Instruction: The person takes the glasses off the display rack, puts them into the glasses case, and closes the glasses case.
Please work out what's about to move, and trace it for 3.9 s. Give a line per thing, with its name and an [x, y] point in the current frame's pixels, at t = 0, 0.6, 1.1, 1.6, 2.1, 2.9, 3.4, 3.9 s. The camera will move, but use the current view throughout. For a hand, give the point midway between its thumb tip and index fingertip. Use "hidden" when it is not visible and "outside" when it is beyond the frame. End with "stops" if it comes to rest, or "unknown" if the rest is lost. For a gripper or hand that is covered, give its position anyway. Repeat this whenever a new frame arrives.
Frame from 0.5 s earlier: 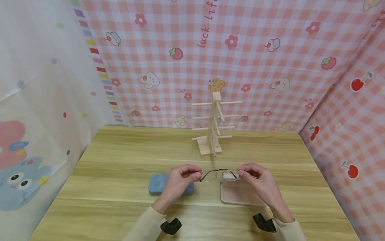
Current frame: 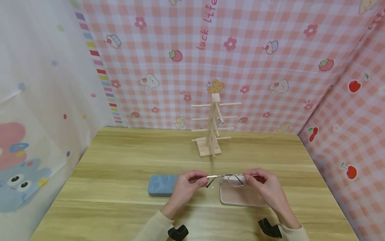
thin metal-framed glasses: [226, 179] [232, 185] [238, 188] [241, 193] stops
left hand: [206, 175] [212, 179] [218, 182] [222, 186] [223, 187] [216, 181] [223, 173] [225, 175]
right hand: [240, 173] [247, 178] [252, 182] [256, 187] [256, 190] [264, 187] [258, 175] [256, 177]

